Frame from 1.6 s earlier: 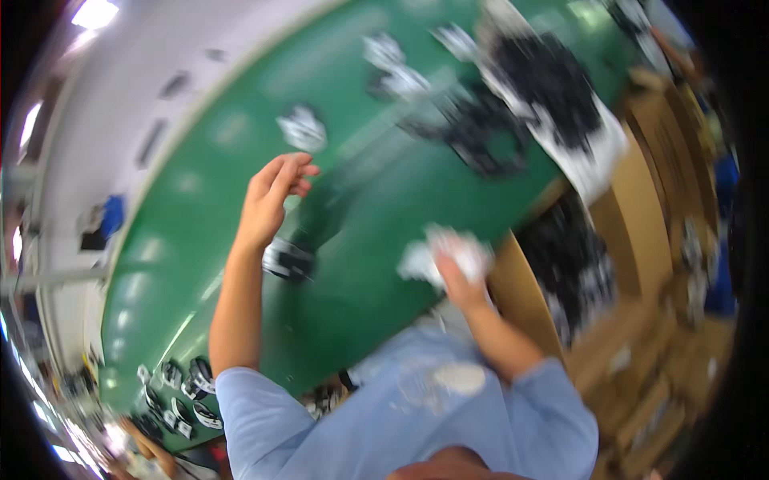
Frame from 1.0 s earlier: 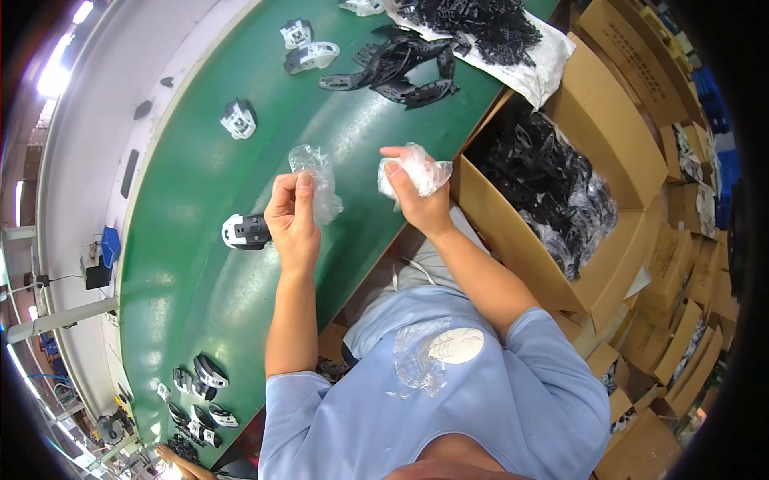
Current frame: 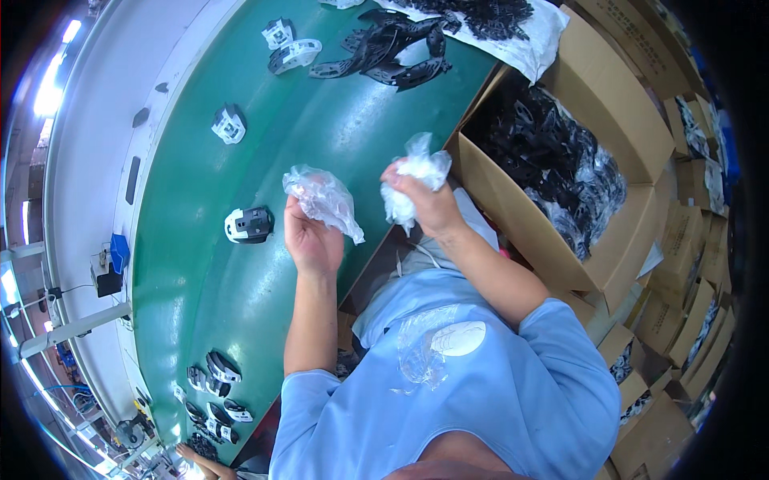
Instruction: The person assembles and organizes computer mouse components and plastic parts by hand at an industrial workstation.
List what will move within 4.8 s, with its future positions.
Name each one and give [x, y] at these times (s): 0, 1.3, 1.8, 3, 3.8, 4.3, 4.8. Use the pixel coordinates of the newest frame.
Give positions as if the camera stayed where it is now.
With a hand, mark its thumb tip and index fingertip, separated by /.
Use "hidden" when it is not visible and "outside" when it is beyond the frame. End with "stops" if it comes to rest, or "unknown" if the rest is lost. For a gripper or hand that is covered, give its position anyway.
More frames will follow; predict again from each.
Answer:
crumpled white plastic wad: [415, 178] [389, 219] [415, 170] [379, 163] [365, 128] [384, 122] [362, 120]
small clear plastic bag: [323, 199] [353, 178] [342, 171] [369, 147] [365, 133] [387, 128] [363, 127]
left hand: [305, 203]/[313, 178] [335, 191]/[348, 191] [317, 185]/[326, 177] [380, 195]/[364, 191] [372, 171]/[363, 167] [378, 154]/[369, 158] [370, 149]/[357, 164]
right hand: [390, 177]/[383, 170] [372, 219]/[364, 206] [384, 175]/[383, 168] [383, 138]/[363, 139] [366, 136]/[353, 120] [389, 131]/[380, 119] [379, 134]/[365, 128]

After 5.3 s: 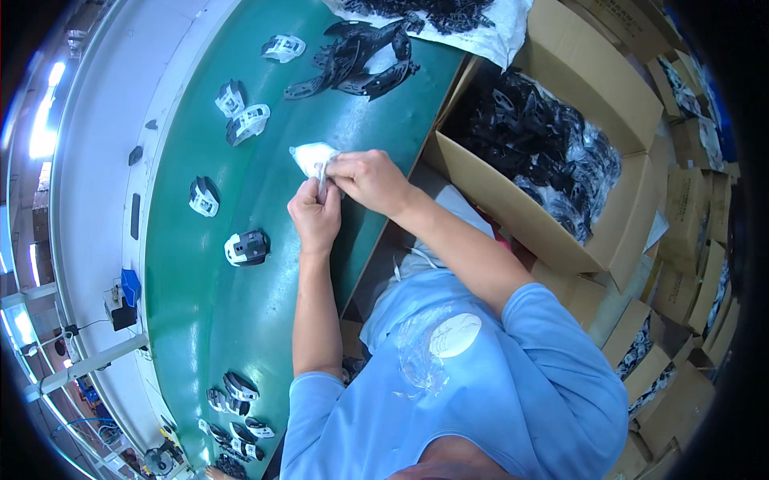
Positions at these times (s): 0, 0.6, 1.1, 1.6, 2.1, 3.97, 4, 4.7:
crumpled white plastic wad: [314, 160] [311, 148] [290, 152] [685, 223] [596, 189] hidden hidden hidden
small clear plastic bag: [316, 164] [312, 155] [291, 156] [683, 221] [595, 187] hidden hidden hidden
white and black mouse body: [204, 196] [204, 196] [204, 196] [204, 196] [204, 196] [204, 196] [204, 196] [176, 205]
white and black mouse body: [248, 124] [248, 124] [248, 124] [248, 124] [248, 124] [248, 124] [248, 124] [208, 112]
left hand: [329, 181]/[322, 197] [318, 163]/[323, 173] [312, 171]/[316, 172] [392, 145]/[388, 145] [390, 146]/[384, 155] [212, 251]/[183, 238] [232, 248]/[198, 239] [195, 197]/[180, 209]
right hand: [334, 176]/[330, 171] [329, 161]/[312, 143] [296, 150]/[294, 136] [670, 213]/[679, 227] [598, 189]/[599, 200] [320, 225]/[316, 216] [318, 228]/[314, 219] [215, 124]/[217, 96]

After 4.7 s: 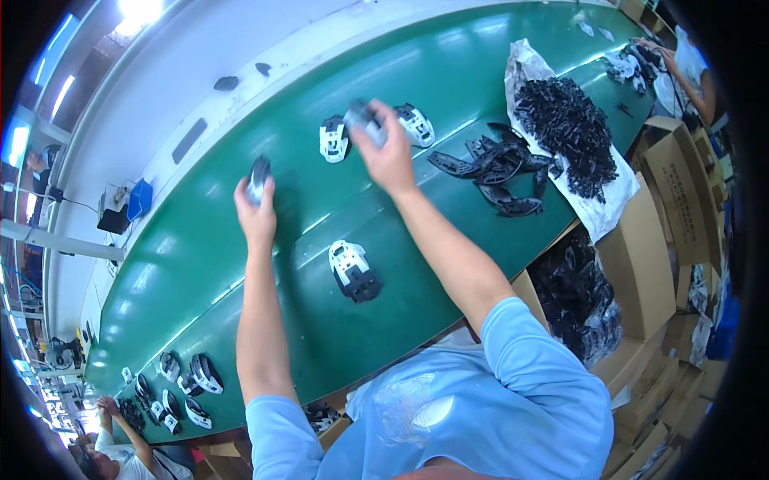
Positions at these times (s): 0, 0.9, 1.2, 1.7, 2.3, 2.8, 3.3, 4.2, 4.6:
white and black mouse body: [354, 271] [354, 271] [354, 271] [354, 271] [315, 263] [289, 298] stops
white and black mouse body: [258, 180] [205, 379] stops
white and black mouse body: [365, 122] [235, 328] [215, 344] hidden hidden [239, 330] stops
white and black mouse body: [334, 138] [217, 344] [200, 366] hidden hidden [212, 355] stops
white and black mouse body: [415, 125] [415, 125] [415, 125] [415, 125] [300, 183] [327, 266] [347, 269] [342, 255] [352, 254]
small black button piece: hidden hidden hidden hidden hidden hidden [552, 168] [358, 264] [366, 262]
left hand: [273, 180]/[245, 178] [226, 337]/[204, 344] [198, 345]/[181, 352] [382, 148]/[403, 116] [299, 192]/[292, 174] [330, 275]/[305, 241] [330, 266]/[339, 255] [342, 261]/[335, 238] [369, 265]/[344, 238]
right hand: [350, 132]/[366, 106] [229, 336]/[228, 311] [219, 346]/[214, 310] [436, 284]/[432, 277] [317, 308]/[298, 270] [545, 187]/[547, 186] [553, 183]/[554, 175] [362, 263]/[364, 249] [366, 263]/[365, 252]

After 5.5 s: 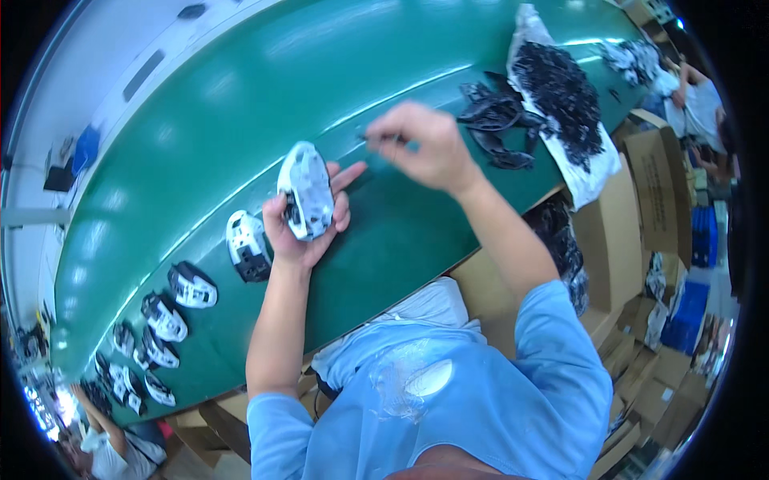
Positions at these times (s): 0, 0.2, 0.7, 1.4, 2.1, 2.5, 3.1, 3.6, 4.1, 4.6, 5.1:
white and black mouse body: [249, 246] [249, 246] [249, 246] [249, 246] [249, 246] [249, 246] [249, 246] [249, 246] [312, 176] [340, 160] [328, 173]
white and black mouse body: [306, 191] [290, 171] [313, 178] [316, 170] [327, 173] [352, 196] [302, 100] [294, 98] stops
curved black mouse side panel: [384, 137] [325, 161] [345, 163] [337, 164] [330, 152] hidden hidden hidden hidden hidden hidden
small black button piece: hidden hidden hidden hidden hidden hidden hidden hidden [366, 184] [341, 173] hidden
left hand: [274, 191]/[335, 159] [263, 172]/[313, 140] [288, 175]/[323, 145] [321, 171]/[302, 157] [322, 180]/[300, 154] [364, 187]/[348, 167] [311, 99]/[293, 83] [280, 239]/[217, 232] [304, 179]/[297, 166] [334, 180]/[309, 154] [305, 179]/[318, 150]
right hand: [381, 140]/[377, 125] [350, 187]/[344, 176] [354, 177]/[350, 157] [358, 186]/[346, 159] [351, 202]/[340, 151] [362, 222]/[364, 172] [489, 128]/[495, 113] [560, 114]/[563, 106] [377, 172]/[376, 160] [344, 178]/[353, 167] [445, 168]/[447, 154]

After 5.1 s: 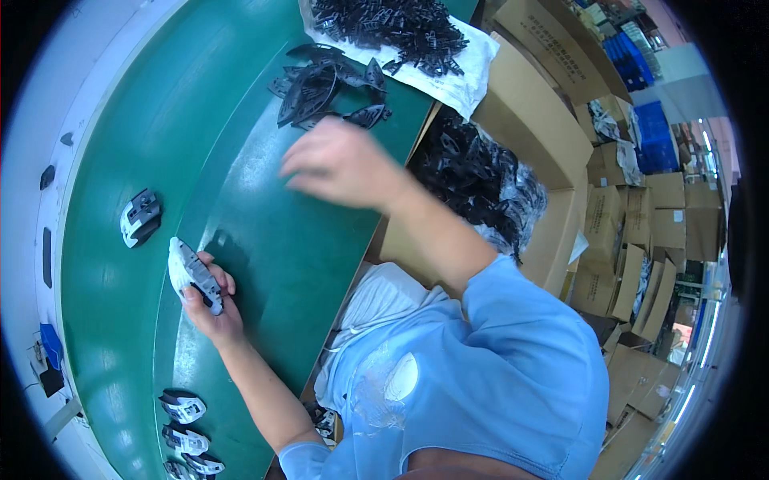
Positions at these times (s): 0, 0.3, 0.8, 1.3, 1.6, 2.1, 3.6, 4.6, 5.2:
white and black mouse body: [196, 276] [209, 267] [206, 270] [209, 269] [214, 261] [208, 269] [243, 257] [125, 269] [125, 269]
white and black mouse body: [183, 407] [183, 407] [183, 407] [183, 407] [183, 407] [183, 407] [183, 407] hidden [179, 364]
curved black mouse side panel: [367, 116] [359, 127] [233, 249] [238, 212] [219, 261] [220, 255] [254, 253] hidden hidden
left hand: [187, 288]/[190, 246] [199, 277]/[199, 235] [183, 277]/[205, 226] [212, 264]/[210, 232] [217, 260]/[201, 237] [201, 268]/[202, 249] [250, 242]/[233, 235] [173, 345]/[147, 361] [201, 368]/[163, 360]
right hand: [297, 191]/[292, 175] [355, 138]/[346, 123] [273, 256]/[260, 242] [268, 235]/[251, 211] [252, 278]/[230, 252] [249, 271]/[232, 245] [266, 274]/[246, 234] [420, 56]/[417, 48] [405, 63]/[389, 54]

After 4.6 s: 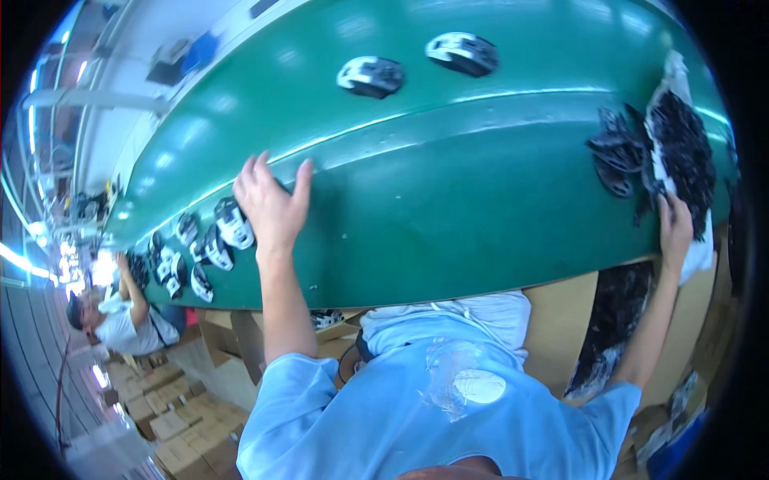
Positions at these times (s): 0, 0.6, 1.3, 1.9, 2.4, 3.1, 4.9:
white and black mouse body: hidden [303, 185] [397, 136] [460, 161] [468, 165] [463, 163] [464, 147]
small black button piece: hidden hidden [457, 175] [470, 170] [478, 172] [460, 170] hidden
left hand: [312, 168]/[274, 154] [307, 204]/[286, 167] [406, 146]/[372, 107] [457, 160]/[454, 126] [476, 184]/[452, 126] [458, 173]/[434, 121] [442, 137]/[446, 115]
right hand: [668, 199]/[671, 192] [665, 200]/[664, 182] [460, 184]/[462, 165] [479, 180]/[482, 171] [482, 172]/[489, 166] [460, 180]/[459, 180] [482, 193]/[490, 161]

